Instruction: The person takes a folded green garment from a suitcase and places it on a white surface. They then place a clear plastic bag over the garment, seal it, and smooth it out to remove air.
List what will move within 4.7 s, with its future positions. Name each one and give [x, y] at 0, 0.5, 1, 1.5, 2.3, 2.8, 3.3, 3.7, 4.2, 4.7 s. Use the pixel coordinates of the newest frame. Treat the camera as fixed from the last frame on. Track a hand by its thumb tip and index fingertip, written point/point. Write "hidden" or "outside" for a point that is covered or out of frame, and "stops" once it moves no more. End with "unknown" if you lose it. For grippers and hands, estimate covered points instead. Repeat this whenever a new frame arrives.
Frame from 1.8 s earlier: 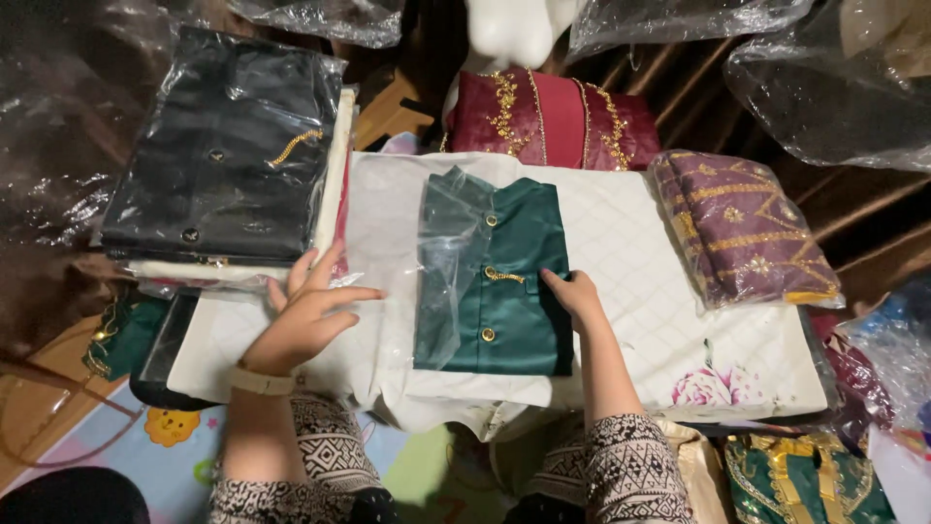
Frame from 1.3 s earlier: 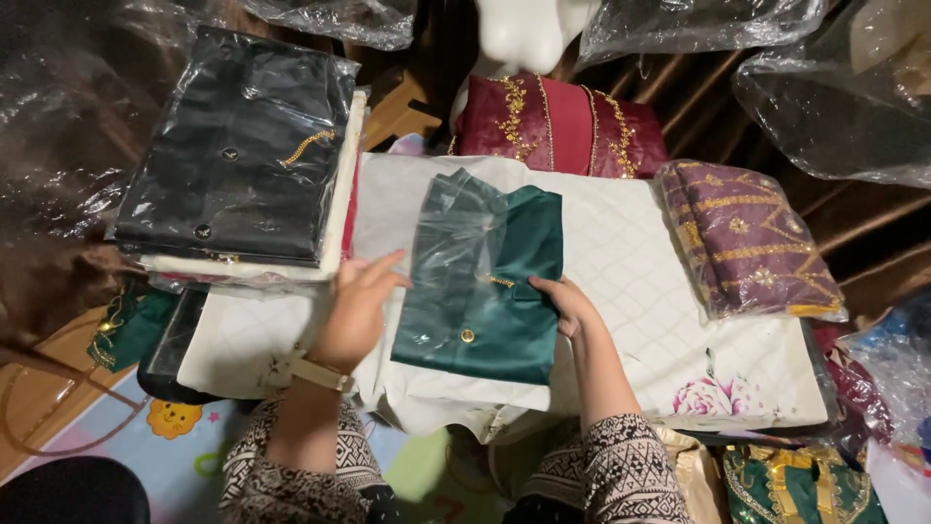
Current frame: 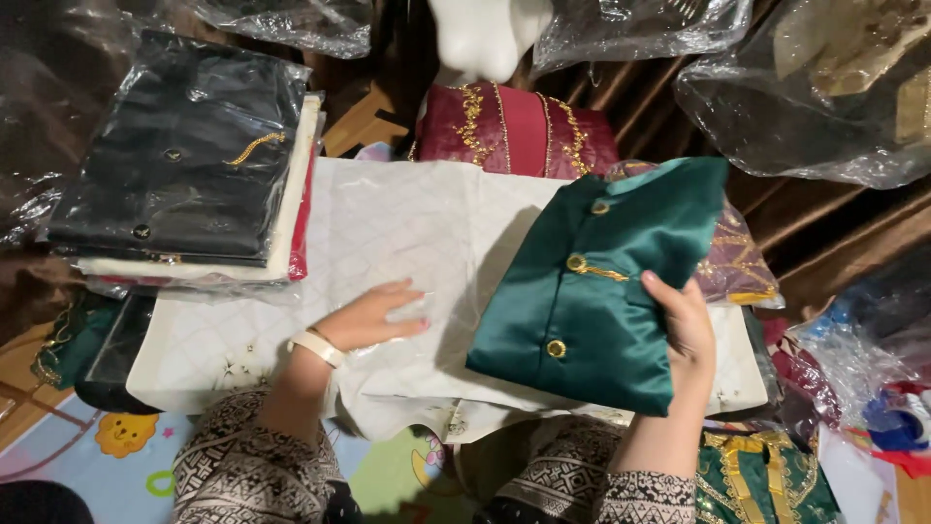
green satin shirt with gold buttons: [594, 284] [514, 310] [488, 296] [475, 312] [471, 310] [484, 311] [473, 320] [523, 322] [562, 338] [480, 387]
clear plastic bag: [400, 277] [339, 268] [339, 268] [339, 268] [339, 268] [339, 268] [339, 268] [339, 268] [378, 291] [376, 268]
left hand: [420, 328]/[424, 296] [395, 249]/[456, 258] [416, 288]/[424, 272] [414, 279]/[414, 263] [452, 307]/[443, 289] [467, 349]/[471, 303] [504, 382]/[513, 349] [512, 417]/[561, 382] [393, 338]/[410, 335] [405, 288]/[424, 271]
right hand: [649, 279]/[660, 259] [571, 297]/[567, 273] [587, 325]/[573, 316] [525, 307]/[526, 285] [501, 304]/[517, 279] [501, 329]/[501, 295] [484, 331]/[485, 313] [547, 316]/[541, 310] [603, 301]/[594, 298] [492, 359]/[488, 350]

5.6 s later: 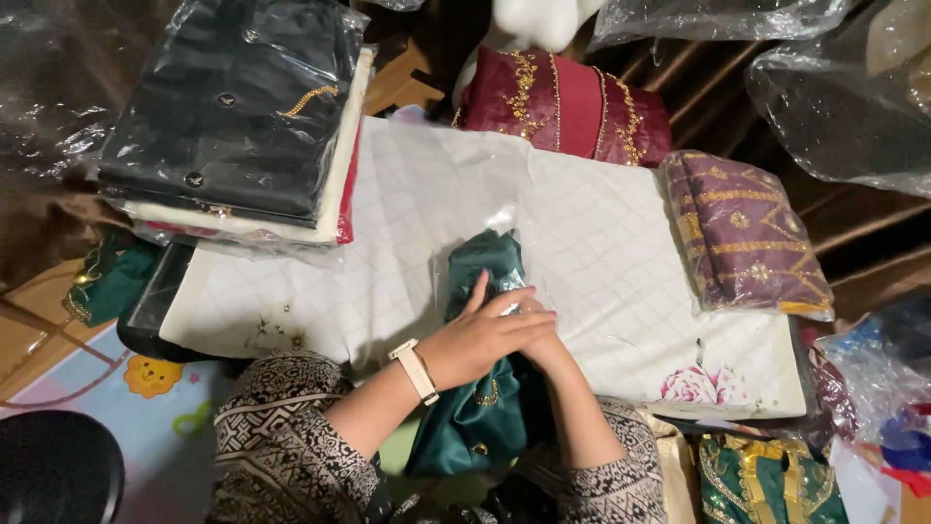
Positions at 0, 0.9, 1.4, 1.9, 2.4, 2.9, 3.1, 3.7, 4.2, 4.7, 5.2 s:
green satin shirt with gold buttons: [484, 371] [491, 318] [501, 311] [508, 307] [513, 316] [517, 320] [512, 324] [510, 313] [501, 294] [500, 292] [507, 263]
clear plastic bag: [473, 226] [493, 220] [480, 228] [495, 215] [508, 220] [515, 218] [514, 219] [510, 202] [491, 198] [509, 194] [506, 225]
left hand: [499, 333]/[551, 325] [504, 272]/[453, 251] [470, 265]/[451, 272] [471, 284]/[482, 285] [479, 293]/[472, 270] [503, 278]/[471, 253] [508, 270]/[463, 243] [495, 296]/[527, 271] [472, 245]/[462, 231] [498, 251]/[493, 259] [492, 269]/[521, 296]
right hand: [494, 307]/[496, 300] [500, 264]/[511, 255] [506, 256]/[518, 243] [538, 253]/[556, 239] [546, 271]/[561, 250] [548, 274]/[566, 247] [541, 278]/[559, 251] [525, 263]/[531, 239] [524, 252]/[541, 238] [517, 237]/[530, 222] [526, 218]/[540, 200]

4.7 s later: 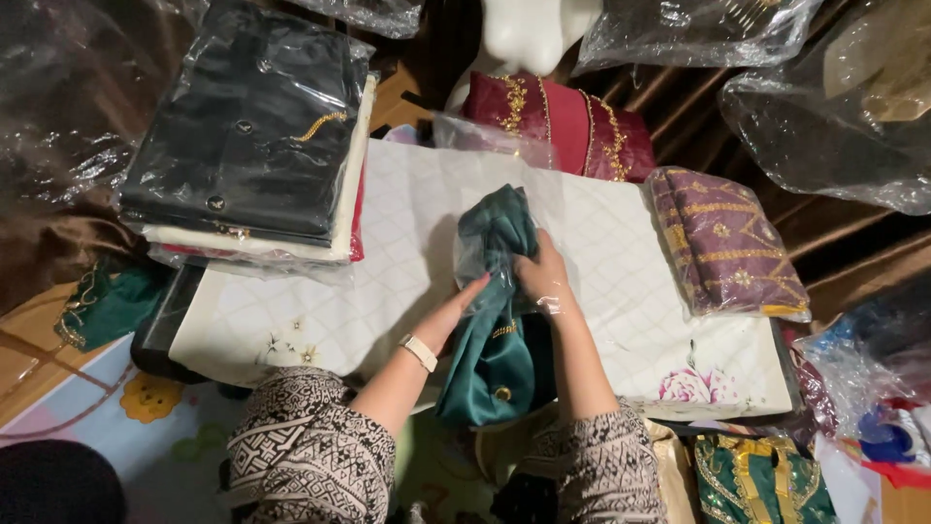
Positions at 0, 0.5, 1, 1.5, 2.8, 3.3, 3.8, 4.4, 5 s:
green satin shirt with gold buttons: [496, 309] [501, 279] [509, 274] [510, 267] [505, 210] [504, 220] [502, 215] [487, 268] [487, 268]
clear plastic bag: [505, 215] [504, 246] [509, 231] [505, 237] [505, 217] [504, 221] [502, 216] [500, 256] [493, 273]
left hand: [494, 269]/[488, 276] [488, 287]/[516, 312] [483, 279]/[505, 300] [471, 282]/[500, 301] [466, 266]/[477, 304] [458, 279]/[476, 290] [456, 292]/[474, 298] [452, 282]/[459, 296] [450, 300]/[436, 299]
right hand: [511, 254]/[523, 239] [519, 235]/[532, 217] [526, 266]/[534, 225] [474, 257]/[483, 237] [463, 216]/[470, 193] [503, 211]/[529, 190] [474, 201]/[492, 179] [474, 327]/[465, 295] [458, 344]/[461, 341]

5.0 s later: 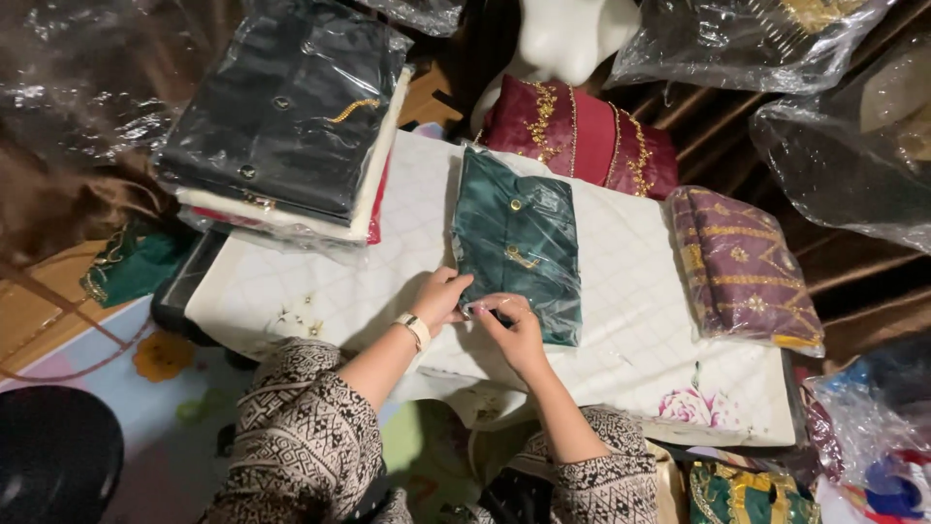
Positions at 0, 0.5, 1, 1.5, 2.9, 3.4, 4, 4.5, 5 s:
green satin shirt with gold buttons: [518, 247] [518, 247] [518, 247] [518, 247] [510, 225] stops
clear plastic bag: [518, 250] [516, 248] [515, 248] [507, 239] [509, 230] [503, 228] [507, 229] [515, 229] [507, 235]
left hand: [471, 273]/[456, 273] [472, 274]/[466, 278] [471, 271]/[463, 279] [461, 265]/[461, 272] [464, 267]/[447, 242] [450, 258]/[443, 237] [454, 292]/[432, 245] [477, 265]/[493, 247] [559, 270]/[574, 257]
right hand: [476, 313]/[479, 311] [476, 308]/[477, 309] [477, 316]/[485, 314] [464, 325]/[479, 326] [487, 321]/[477, 313] [491, 330]/[480, 320] [555, 330]/[550, 319] [552, 342]/[560, 321] [559, 345]/[557, 334]

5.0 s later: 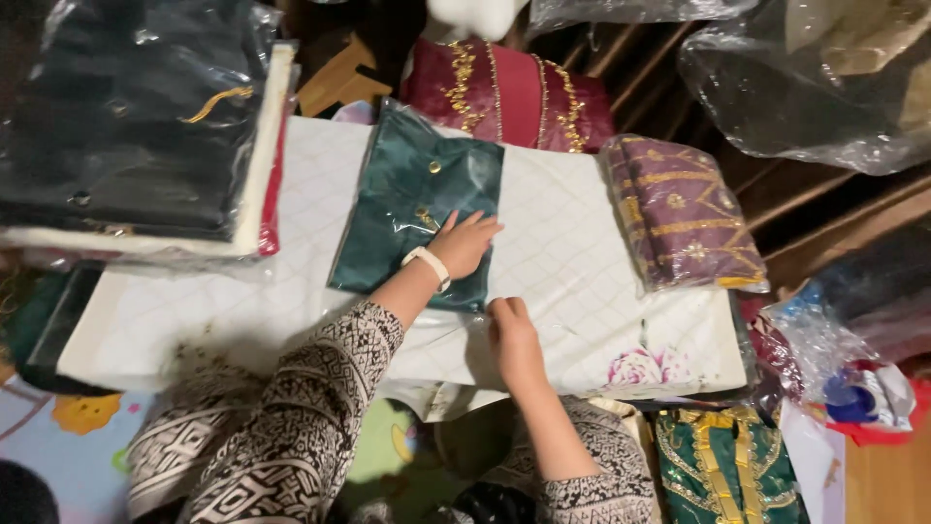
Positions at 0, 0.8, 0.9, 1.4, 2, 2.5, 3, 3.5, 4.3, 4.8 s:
left hand: [486, 242]/[500, 226] [481, 212]/[462, 165] [479, 211]/[460, 167] [470, 267]/[471, 231] [386, 286]/[398, 282] [407, 310]/[410, 297] [368, 291]/[367, 288] [344, 293]/[336, 294] [366, 306]/[367, 302] [381, 233]/[391, 210]
right hand: [492, 325]/[487, 315] [492, 333]/[482, 310] [490, 329]/[483, 308] [483, 328]/[489, 320] [491, 332]/[494, 318] [445, 332]/[446, 313] [452, 334]/[445, 320] [460, 327]/[458, 314] [385, 334]/[392, 316] [465, 235]/[466, 208]

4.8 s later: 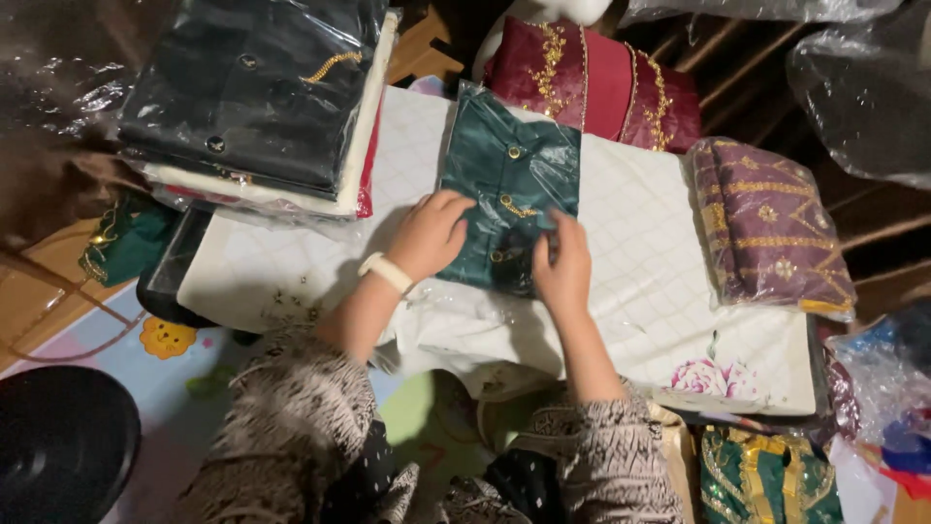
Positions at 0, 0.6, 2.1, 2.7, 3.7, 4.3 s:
green satin shirt with gold buttons: [509, 196] [509, 196] [509, 196] [509, 196] [484, 221] [495, 194]
clear plastic bag: [508, 204] [508, 204] [508, 204] [508, 204] [483, 226] [494, 200]
left hand: [461, 226]/[473, 206] [478, 205]/[474, 188] [466, 140]/[470, 119] [448, 269]/[443, 232] [419, 286]/[412, 235] [418, 255]/[434, 213]
right hand: [541, 239]/[548, 214] [544, 215]/[561, 195] [581, 175]/[591, 150] [562, 280]/[566, 249] [529, 287]/[546, 257] [558, 294]/[558, 255]

